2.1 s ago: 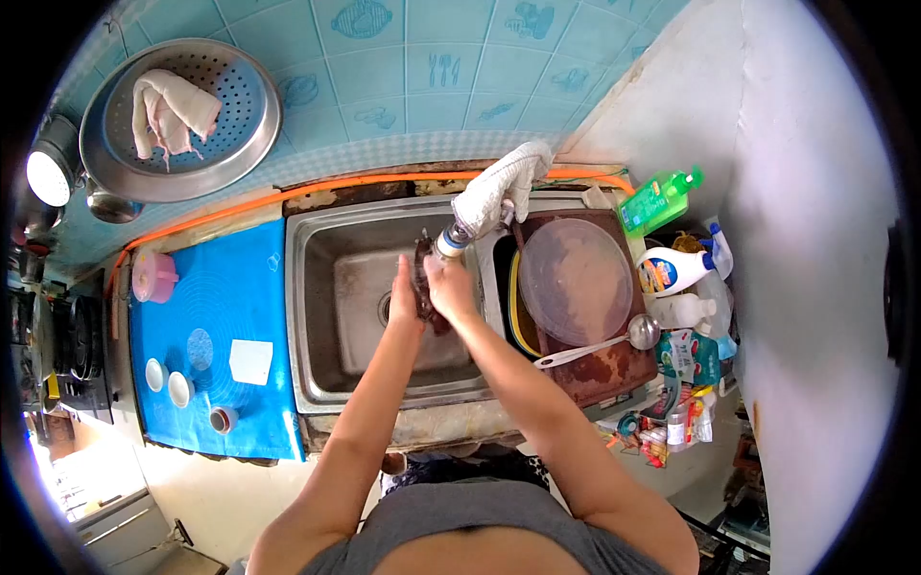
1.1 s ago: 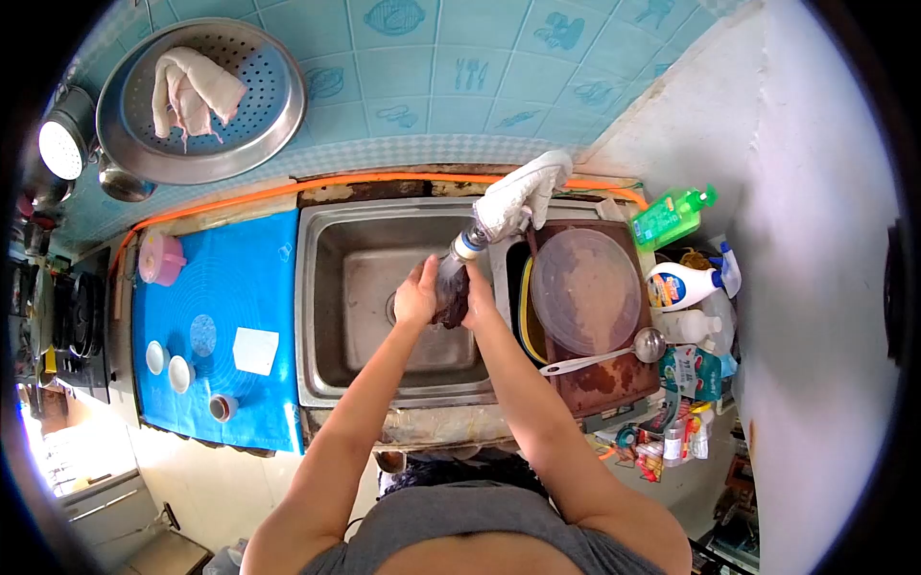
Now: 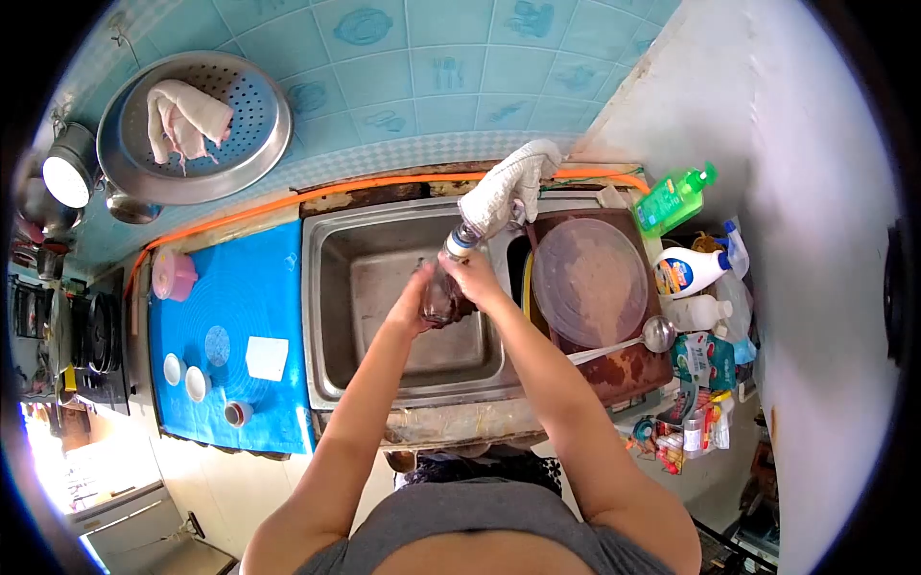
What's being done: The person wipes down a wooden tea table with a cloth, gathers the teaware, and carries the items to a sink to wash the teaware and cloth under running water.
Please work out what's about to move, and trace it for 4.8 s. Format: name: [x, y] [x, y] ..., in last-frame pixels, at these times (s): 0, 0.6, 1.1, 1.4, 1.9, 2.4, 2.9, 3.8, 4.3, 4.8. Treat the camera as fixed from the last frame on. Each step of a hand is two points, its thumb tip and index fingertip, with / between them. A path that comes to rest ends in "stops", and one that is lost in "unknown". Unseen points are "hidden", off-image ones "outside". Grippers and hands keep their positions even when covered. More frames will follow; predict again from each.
dark brown cloth: [450, 299] [445, 302] [456, 303] [455, 305] [451, 296] [452, 306] [417, 282] [459, 298] [464, 307] [462, 305]
left hand: [426, 267]/[449, 272] [442, 314]/[424, 274] [443, 307]/[440, 286] [431, 315]/[431, 274] [444, 300]/[438, 282] [433, 313]/[436, 295] [444, 309]/[420, 288] [432, 330]/[429, 292] [435, 333]/[450, 304] [426, 300]/[433, 258]
right hand: [439, 258]/[441, 263] [424, 275]/[437, 277] [448, 266]/[446, 270] [449, 255]/[446, 274] [437, 265]/[444, 267] [439, 288]/[445, 276] [422, 292]/[424, 274] [455, 264]/[441, 263] [438, 297]/[430, 281] [442, 275]/[445, 282]

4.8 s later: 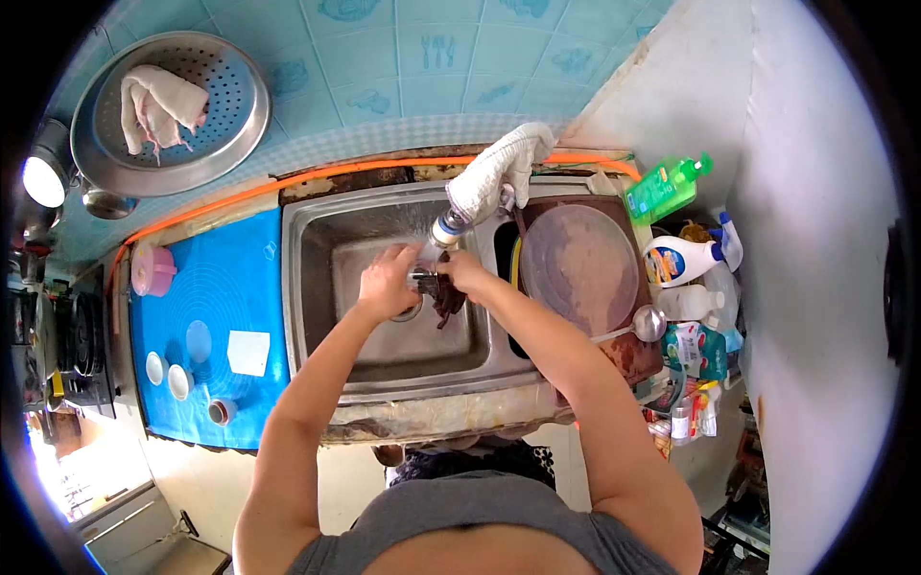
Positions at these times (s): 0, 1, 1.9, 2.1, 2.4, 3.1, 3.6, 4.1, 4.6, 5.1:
dark brown cloth: [448, 293] [421, 300] [436, 285] [422, 282] [421, 287] [445, 286] [438, 303] [426, 290] [425, 290] [430, 301]
clear glass pitcher: [419, 279] [414, 290] [413, 281] [406, 279] [412, 283] [419, 286] [416, 282] [407, 291] stops
left hand: [411, 289]/[418, 245] [407, 285]/[425, 283] [394, 257]/[416, 266] [392, 258]/[424, 259] [399, 262]/[425, 265] [404, 261]/[427, 273] [427, 295]/[388, 250] [421, 309]/[407, 270] [415, 318]/[423, 273] [412, 302]/[428, 281]
right hand: [427, 262]/[430, 269] [416, 267]/[421, 257] [437, 248]/[426, 249] [414, 273]/[419, 246] [418, 252]/[423, 251] [446, 243]/[437, 251] [453, 272]/[427, 273] [422, 275]/[427, 262] [452, 310]/[428, 300] [432, 279]/[425, 279]

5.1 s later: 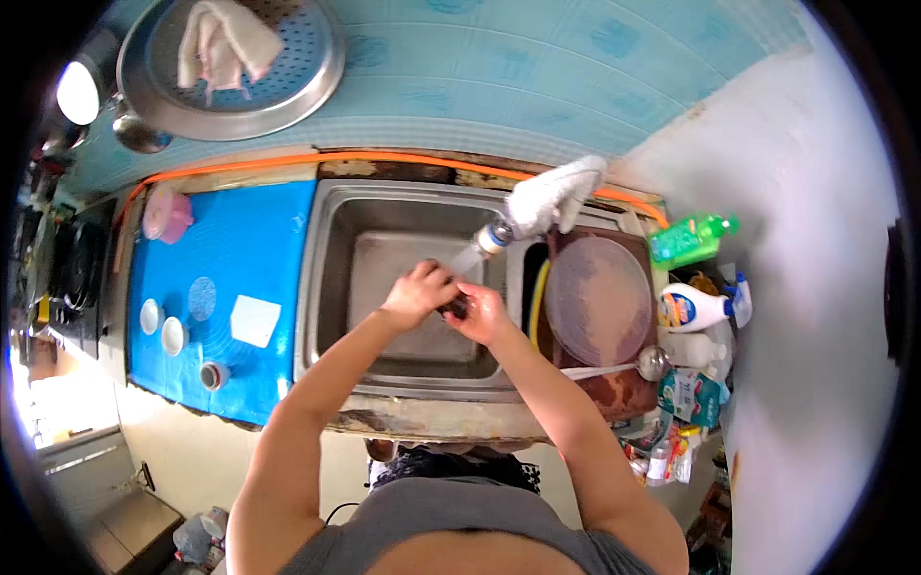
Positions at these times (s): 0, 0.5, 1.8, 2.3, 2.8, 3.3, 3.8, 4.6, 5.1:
dark brown cloth: [455, 305] [473, 289] [438, 271] [453, 296] [449, 271] [456, 271] [451, 280] [358, 288] [242, 248]
clear glass pitcher: [440, 293] [399, 285] hidden hidden hidden [198, 231] stops
left hand: [437, 302]/[458, 285] [404, 281]/[411, 257] [251, 263]/[259, 255] [444, 273]/[460, 281] [444, 285]/[433, 260] [431, 230]/[452, 246] [477, 258]/[483, 248] [329, 283]/[329, 270] [191, 301]/[183, 287]
right hand: [462, 284]/[454, 282] [472, 274]/[477, 277] [483, 252]/[473, 250] [460, 248]/[466, 261] [456, 236]/[456, 243] [493, 257]/[447, 254] [429, 290]/[442, 290] [389, 276]/[388, 266] [234, 228]/[247, 193]

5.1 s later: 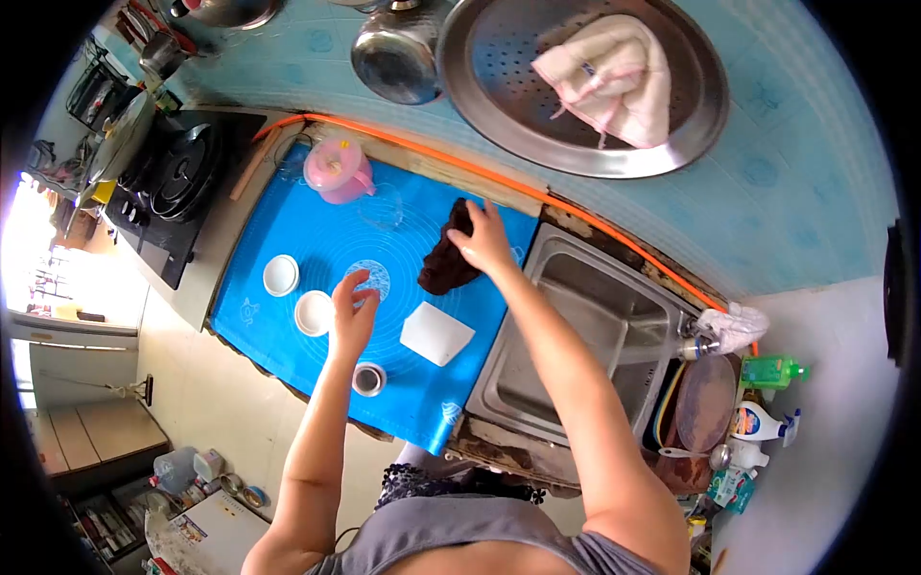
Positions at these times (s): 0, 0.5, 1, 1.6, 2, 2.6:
dark brown cloth: [449, 256] [455, 249] [406, 196] [481, 246] [527, 293] [518, 252]
clear glass pitcher: [381, 208] [382, 211] [324, 212] [397, 210] stops
white plastic scraper: [436, 333] [436, 333] [436, 333] [436, 333] [436, 333] [424, 312]
left hand: [376, 292]/[365, 270] [395, 225]/[369, 182] [341, 224]/[307, 190] [413, 223]/[389, 179] [413, 280]/[413, 264] [403, 317]/[411, 308]
right hand: [449, 232]/[472, 201] [432, 276]/[439, 252] [399, 218]/[405, 207] [472, 269]/[467, 254] [519, 315]/[520, 304] [514, 263]/[515, 257]

